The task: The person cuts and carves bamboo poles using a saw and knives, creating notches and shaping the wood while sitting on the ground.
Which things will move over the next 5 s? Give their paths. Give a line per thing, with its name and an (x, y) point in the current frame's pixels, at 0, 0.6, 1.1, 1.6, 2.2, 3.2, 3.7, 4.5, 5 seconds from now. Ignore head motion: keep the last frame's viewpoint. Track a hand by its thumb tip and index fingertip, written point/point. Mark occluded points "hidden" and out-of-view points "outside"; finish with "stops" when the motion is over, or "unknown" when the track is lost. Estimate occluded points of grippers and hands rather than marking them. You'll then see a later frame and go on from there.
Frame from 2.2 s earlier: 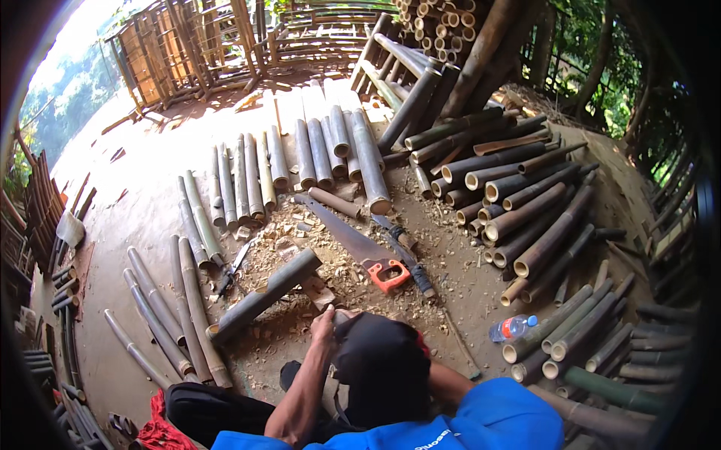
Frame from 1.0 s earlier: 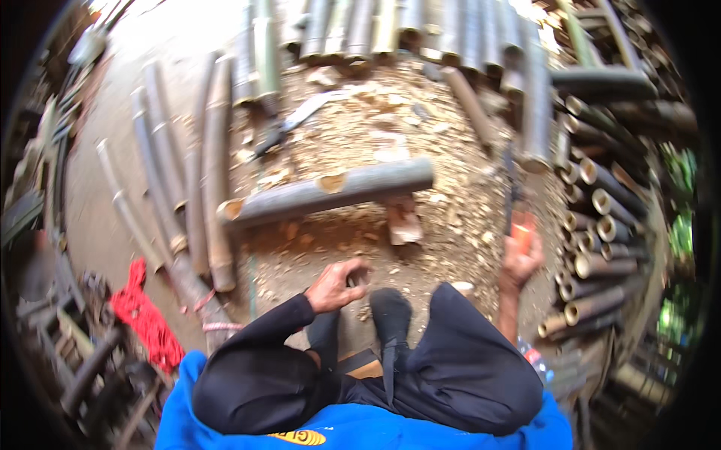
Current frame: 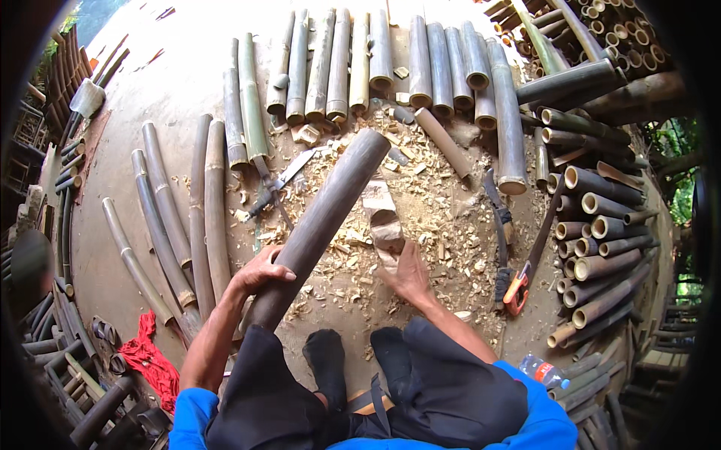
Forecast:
grey bamboo tube with two notches: (319, 228) (351, 231) (362, 235) (379, 246) (361, 251) stops
notched wooden support block: (384, 223) (481, 264) (484, 258) stops
thick dark brown bamboo pole: (507, 115) (507, 115) (508, 116) (504, 166) (346, 157) (362, 218) stops
long thin bamboo strip: hidden hidden hidden hidden hidden (156, 258) (209, 251) (436, 219) (365, 194)
left hand: (290, 277)/(299, 258) (317, 264)/(310, 226) (331, 262)/(335, 223) (360, 245)/(351, 215) (316, 226)/(305, 185) (184, 308)/(172, 314) (155, 305)/(145, 308) (294, 251)/(300, 218) (313, 220)/(311, 194)
right hand: (376, 270)/(401, 243) (474, 304)/(499, 294) (499, 157)/(509, 159) (497, 252)/(489, 222) (427, 261)/(437, 231) (417, 308)/(419, 289) (403, 313)/(404, 295) (374, 225)/(377, 204) (383, 203)/(385, 181)

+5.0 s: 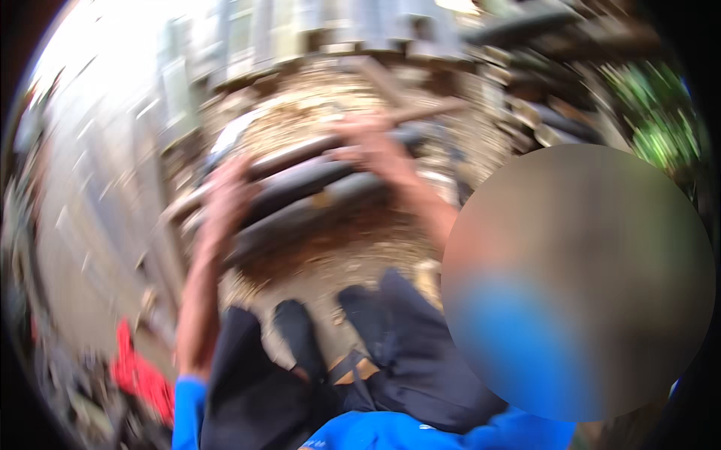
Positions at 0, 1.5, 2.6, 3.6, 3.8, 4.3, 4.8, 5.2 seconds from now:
grey bamboo tube with two notches: (310, 216) (310, 216) (310, 216) (319, 214) (322, 218) (327, 221) (325, 217) (322, 216)
thick dark brown bamboo pole: (304, 183) (304, 183) (304, 183) (291, 189) (292, 188) (297, 198) (296, 194) (296, 192)
long thin bamboo strip: (304, 151) (335, 166) (457, 71) (461, 97) stops
left hand: (257, 187)/(253, 160) (263, 198)/(260, 172) (185, 228)/(175, 202) (276, 186)/(262, 164) (306, 191)/(293, 173) (312, 213)/(293, 172) (310, 248)/(299, 175) (303, 247)/(297, 175)
right hand: (328, 160)/(330, 135) (329, 180)/(333, 151) (447, 128)/(455, 121) (407, 162)/(414, 170) (410, 171)/(412, 173) (415, 170)/(419, 163) (402, 174)/(406, 161) (399, 175)/(403, 161)

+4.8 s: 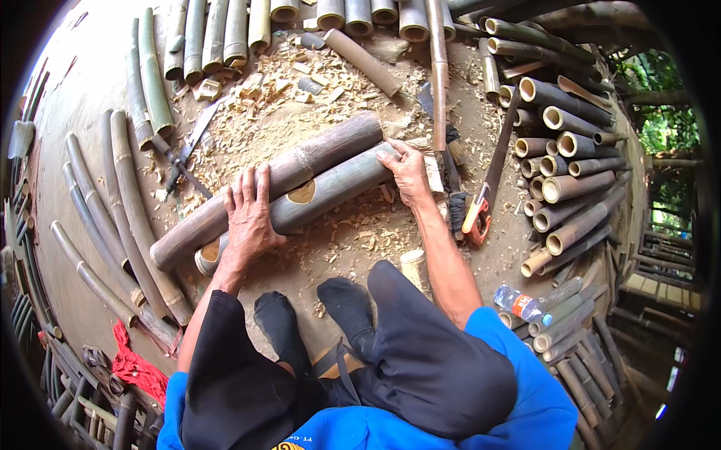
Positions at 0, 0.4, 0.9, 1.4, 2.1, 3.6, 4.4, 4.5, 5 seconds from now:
long thin bamboo strip: (438, 67) (438, 67) (451, 58) (425, 60) stops
short curved knife: (444, 126) (444, 126) (444, 126) (444, 126) (502, 145) (305, 218) (304, 216) (310, 215) (330, 203)
left hand: (284, 240)/(263, 167) (277, 240)/(262, 167) (281, 240)/(266, 166) (283, 241)/(264, 169) (278, 242)/(263, 169) (278, 243)/(248, 177) stops
right hand: (377, 154)/(382, 139) (373, 155)/(379, 140) (436, 112)/(457, 109) (465, 131)/(466, 131) (519, 162)/(503, 151) (319, 231)/(318, 215) (317, 224)/(325, 222) (326, 225)/(332, 222) (342, 213)/(343, 208)

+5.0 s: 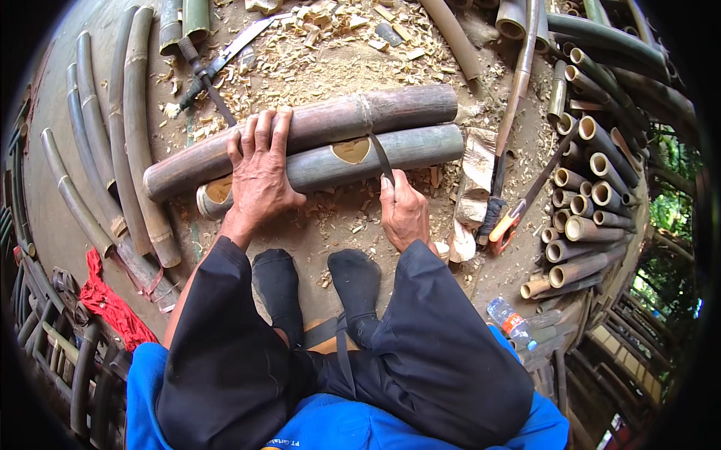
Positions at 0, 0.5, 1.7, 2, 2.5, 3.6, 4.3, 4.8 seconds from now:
short curved knife: (386, 172) (389, 171) (242, 209) (240, 208) (244, 208) (264, 197) (425, 212) hidden
right hand: (385, 183)/(388, 178) (387, 181)/(392, 177) (250, 216)/(256, 209) (249, 213)/(256, 208) (251, 209)/(261, 201) (270, 197)/(284, 193) (403, 225)/(436, 208) (434, 181)/(471, 152)

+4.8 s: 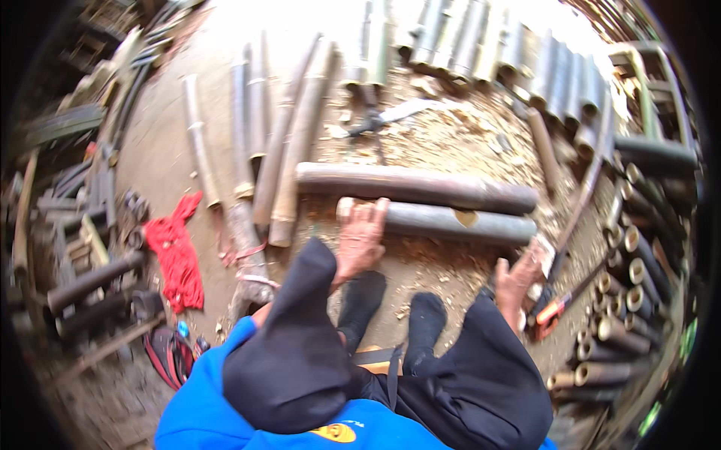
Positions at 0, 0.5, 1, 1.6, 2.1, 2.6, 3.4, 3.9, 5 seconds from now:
grey bamboo tube with two notches: (437, 222) (414, 228) (162, 200) (163, 238) (273, 333) stops
notched wooden support block: (541, 261) (541, 261) (541, 261) (541, 261) (541, 261) (523, 269) (496, 195) stops
thick dark brown bamboo pole: (419, 187) (419, 187) (419, 187) (399, 180) (384, 204) (278, 159) (250, 182) (301, 145) (297, 199)
machete with black wrapped handle: (550, 281) (550, 281) (550, 281) (550, 281) (550, 281) (550, 281) (550, 281) (556, 278) (476, 215)
left hand: (368, 244)/(373, 200) (371, 239)/(379, 210) (220, 216)/(211, 220) (215, 240)/(205, 234) (352, 193)/(362, 183) (287, 156)/(275, 131) (244, 193)/(234, 142) (274, 158)/(266, 97) (366, 239)/(307, 158)
right hand: (496, 257)/(528, 236) (482, 247)/(477, 206) (429, 207)/(431, 171) (462, 208)/(460, 170) (483, 252)/(519, 227) (495, 294)/(520, 291) (512, 231)/(531, 220) (541, 286)/(541, 288) (453, 242)/(468, 223)

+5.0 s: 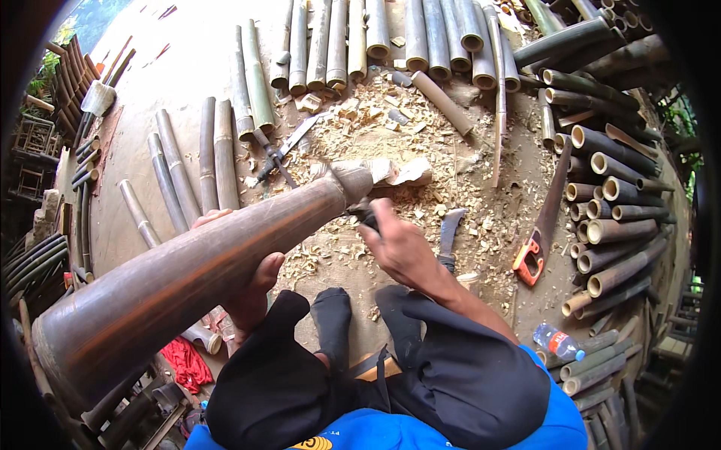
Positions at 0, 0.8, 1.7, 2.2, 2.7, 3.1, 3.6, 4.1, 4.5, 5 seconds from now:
notched wooden support block: (377, 172) (377, 172) (377, 172) (377, 172) (377, 172) (377, 172) (377, 172) (377, 172) (367, 176) (359, 189)
thick dark brown bamboo pole: (237, 245) (221, 250) (218, 258) (220, 245) (213, 233) (218, 164) (304, 157) (318, 194) (327, 207) (337, 202)
machete with black wrapped handle: (351, 197) (324, 179) (307, 171) (315, 190) (384, 171) (390, 133) (397, 152) (416, 128) (437, 118) (428, 111)
left hand: (276, 256)/(210, 212) (271, 251)/(208, 210) (273, 252)/(213, 214) (253, 254)/(196, 222) (250, 231)/(197, 199) (272, 170)/(255, 157) (307, 231)/(283, 203) (309, 270)/(285, 241) (316, 274)/(294, 245) (340, 235)/(316, 215)
right hand: (368, 228)/(379, 205) (359, 227)/(369, 206) (349, 233)/(366, 215) (352, 229)/(363, 215) (401, 196)/(407, 193) (377, 187)/(382, 132) (325, 245)/(343, 197) (439, 147)/(446, 151) (407, 197)/(407, 165) (427, 139)/(436, 122)

